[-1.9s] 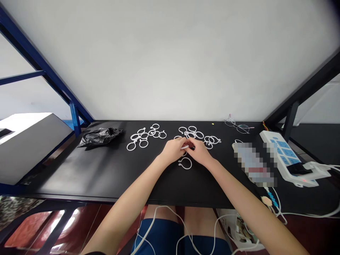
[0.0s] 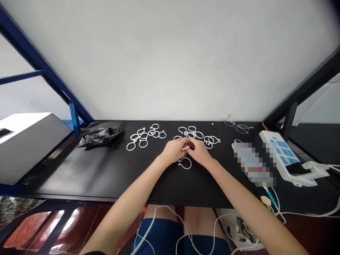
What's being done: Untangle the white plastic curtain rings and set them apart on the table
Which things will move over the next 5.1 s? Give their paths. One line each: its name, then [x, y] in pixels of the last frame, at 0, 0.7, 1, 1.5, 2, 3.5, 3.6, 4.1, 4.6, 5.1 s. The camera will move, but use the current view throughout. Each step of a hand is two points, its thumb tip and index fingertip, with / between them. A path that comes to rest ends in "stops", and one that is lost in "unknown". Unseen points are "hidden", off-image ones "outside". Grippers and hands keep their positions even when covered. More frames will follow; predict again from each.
white plastic curtain ring: [186, 147] [187, 147] [188, 145] [187, 139] [186, 138] [187, 142] stops
left hand: [183, 149]/[186, 146] [184, 148]/[186, 146] [184, 146]/[188, 144] [183, 141]/[185, 139] [179, 140]/[182, 138] [182, 144]/[182, 144] stops
right hand: [185, 146]/[186, 147] [186, 145]/[188, 146] [186, 142]/[189, 143] [188, 138]/[191, 140] [192, 137]/[193, 138] [189, 143]/[189, 140] [189, 142]/[189, 140] [190, 142]/[190, 140] [190, 142]/[189, 140] [187, 144]/[187, 142]

